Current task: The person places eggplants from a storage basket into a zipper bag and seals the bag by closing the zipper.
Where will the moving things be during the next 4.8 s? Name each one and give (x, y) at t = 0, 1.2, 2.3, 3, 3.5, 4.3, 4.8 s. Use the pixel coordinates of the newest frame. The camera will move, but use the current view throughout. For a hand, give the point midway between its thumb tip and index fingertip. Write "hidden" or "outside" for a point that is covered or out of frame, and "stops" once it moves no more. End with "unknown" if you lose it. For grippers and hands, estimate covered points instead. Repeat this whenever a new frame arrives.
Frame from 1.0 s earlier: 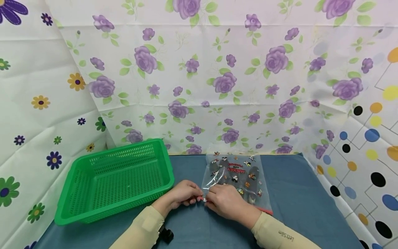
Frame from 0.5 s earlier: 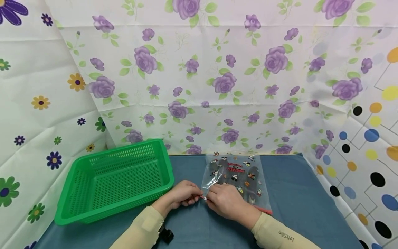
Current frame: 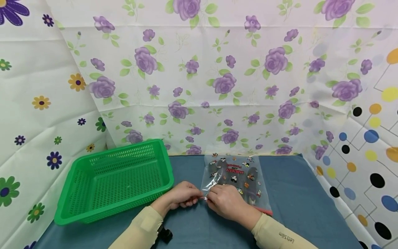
right hand: (205, 197) (208, 201) (221, 202) (233, 203) (238, 203) (246, 204) (250, 205)

